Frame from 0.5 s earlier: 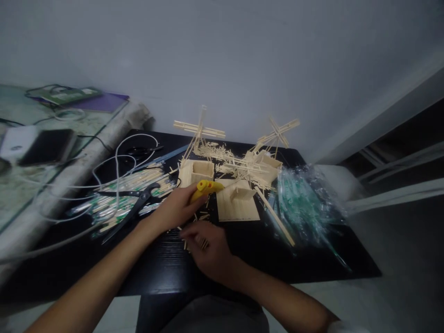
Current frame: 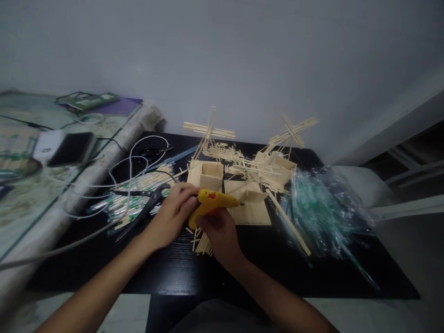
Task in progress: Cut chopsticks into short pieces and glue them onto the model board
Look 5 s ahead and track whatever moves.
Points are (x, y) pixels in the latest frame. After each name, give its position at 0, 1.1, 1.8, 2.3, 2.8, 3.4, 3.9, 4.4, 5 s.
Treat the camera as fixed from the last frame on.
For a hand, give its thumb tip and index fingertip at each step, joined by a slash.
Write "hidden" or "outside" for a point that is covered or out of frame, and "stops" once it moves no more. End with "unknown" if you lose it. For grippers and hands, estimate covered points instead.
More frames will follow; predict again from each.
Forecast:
yellow hot glue gun: (212, 203) (208, 204) (208, 205) (209, 206) (210, 207) (209, 208) (215, 202) (221, 188) (217, 199)
long translucent glue stick: hidden hidden (136, 126) (121, 167) (126, 178) (133, 177) (131, 176) (141, 174) (146, 179)
right hand: (190, 219)/(201, 211) (191, 219)/(200, 214) (190, 221)/(198, 217) (190, 221)/(196, 217) (188, 223)/(196, 218) (189, 221)/(194, 219) (196, 215)/(198, 215) (204, 257)/(217, 230) (226, 245)/(220, 236)

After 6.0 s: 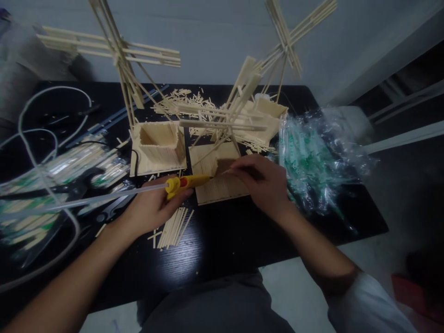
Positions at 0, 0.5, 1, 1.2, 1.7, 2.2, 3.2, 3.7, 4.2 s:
yellow hot glue gun: (186, 183) (186, 183) (186, 184) (185, 184) (177, 181) (174, 180) (181, 178) (184, 180) (177, 177)
long translucent glue stick: (76, 203) (87, 202) (86, 205) (86, 211) (77, 216) (79, 211) (83, 192) (86, 193) (77, 201)
short chopstick piece: (223, 173) (221, 174) (219, 175) (218, 174) (215, 173) (215, 174) stops
left hand: (192, 190)/(176, 201) (192, 191)/(182, 200) (189, 191)/(177, 199) (187, 190)/(178, 198) (182, 190)/(179, 192) (180, 189)/(179, 189) (185, 186)/(182, 188) (187, 187)/(177, 196) (182, 184)/(177, 190)
right hand: (230, 166)/(228, 169) (229, 167)/(225, 171) (225, 170)/(220, 175) (220, 171)/(218, 172) (223, 172)/(213, 172) (220, 172)/(214, 172) (230, 171)/(216, 171) (229, 172)/(216, 170) (216, 191)/(211, 191)

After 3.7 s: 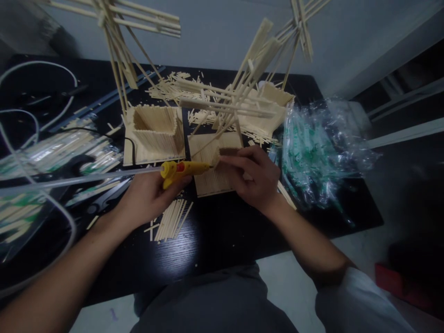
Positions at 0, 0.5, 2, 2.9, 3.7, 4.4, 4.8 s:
long translucent glue stick: (73, 181) (63, 190) (76, 189) (72, 192) (62, 205) (63, 196) (66, 187)
left hand: (186, 178)/(176, 187) (181, 175)/(175, 181) (188, 180)/(180, 188) (190, 181)/(181, 189) (184, 179)/(181, 180) (185, 177)/(186, 176) (185, 176)/(187, 174)
right hand: (232, 162)/(219, 160) (218, 182)/(213, 182) (226, 164)/(230, 159) (222, 165)/(221, 163) (221, 165)/(217, 163) (230, 166)/(217, 163) (231, 165)/(218, 163)

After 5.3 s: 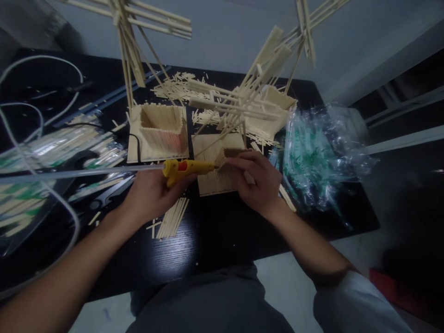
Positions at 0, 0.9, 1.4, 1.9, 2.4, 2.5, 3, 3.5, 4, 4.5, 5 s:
yellow hot glue gun: (186, 168) (182, 167) (182, 173) (187, 199) (174, 196) (171, 194) (178, 166) (179, 167) (184, 174) (186, 173) (188, 173)
long translucent glue stick: (74, 173) (61, 184) (49, 176) outside outside outside outside outside (43, 185) (95, 179) (94, 178)
left hand: (192, 174)/(186, 180) (188, 173)/(182, 177) (188, 179)/(179, 184) (190, 203)/(185, 191) (190, 198)/(182, 191) (185, 195)/(177, 192) (182, 173)/(175, 181) (182, 174)/(178, 176) (186, 181)/(178, 188) (191, 179)/(180, 187) (192, 179)/(176, 189)
right hand: (235, 165)/(224, 163) (232, 166)/(221, 163) (234, 163)/(228, 162) (112, 174)/(123, 159) (121, 199)/(129, 191) (120, 190)/(127, 193) (193, 218)/(187, 227) (183, 225)/(186, 226) (229, 173)/(227, 162) (235, 166)/(239, 163) (230, 168)/(232, 165)

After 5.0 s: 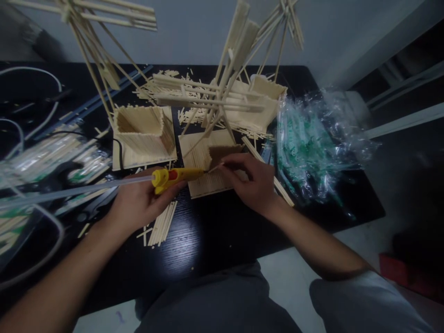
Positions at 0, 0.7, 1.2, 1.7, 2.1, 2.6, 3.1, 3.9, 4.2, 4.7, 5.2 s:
yellow hot glue gun: (176, 176) (172, 176) (164, 174) (165, 173) (166, 172) (173, 173) (172, 170) (168, 169) (169, 169) (173, 176) (176, 177)
long translucent glue stick: (69, 192) (48, 204) (45, 208) (45, 202) (45, 200) (51, 191) (50, 190) (36, 205) (33, 207) (33, 204) (55, 194)
short chopstick piece: hidden hidden hidden hidden hidden hidden hidden hidden hidden (185, 220) (223, 167)
left hand: (180, 182)/(165, 194) (176, 183)/(169, 190) (172, 182)/(168, 185) (171, 179)/(171, 181) (172, 180)/(170, 183) (177, 179)/(170, 187) (176, 177)/(173, 179) (172, 173)/(168, 179) (172, 174)/(170, 177) (177, 181)/(171, 186) (181, 182)/(172, 190)
right hand: (219, 167)/(219, 164) (216, 169)/(208, 167) (220, 168)/(207, 165) (220, 169)/(209, 166) (221, 168)/(210, 166) (222, 168)/(210, 166) (223, 167)/(212, 165) (178, 235)/(176, 237) (174, 231)/(178, 233) (190, 222)/(187, 222) (225, 164)/(227, 157)

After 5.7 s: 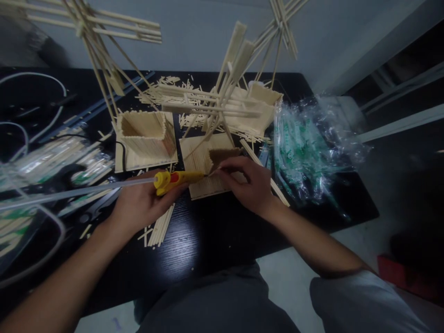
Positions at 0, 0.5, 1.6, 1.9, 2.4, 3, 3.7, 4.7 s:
yellow hot glue gun: (177, 179) (176, 179) (167, 177) (170, 176) (177, 175) (176, 175) (177, 177) (164, 171)
long translucent glue stick: (71, 192) (63, 199) (53, 205) (53, 201) (57, 187) (42, 190) (43, 196) (14, 250)
left hand: (182, 184)/(173, 189) (181, 184)/(172, 191) (175, 183)/(173, 187) (178, 182)/(169, 192) (181, 183)/(171, 192) (181, 182)/(175, 187) (182, 183)/(177, 185) (162, 182)/(160, 184)
right hand: (217, 170)/(218, 167) (215, 171)/(214, 170) (225, 169)/(211, 169) (225, 170)/(212, 169) (224, 170)/(212, 168) (227, 169)/(211, 168) (226, 169)/(211, 168) (170, 227)/(168, 230)

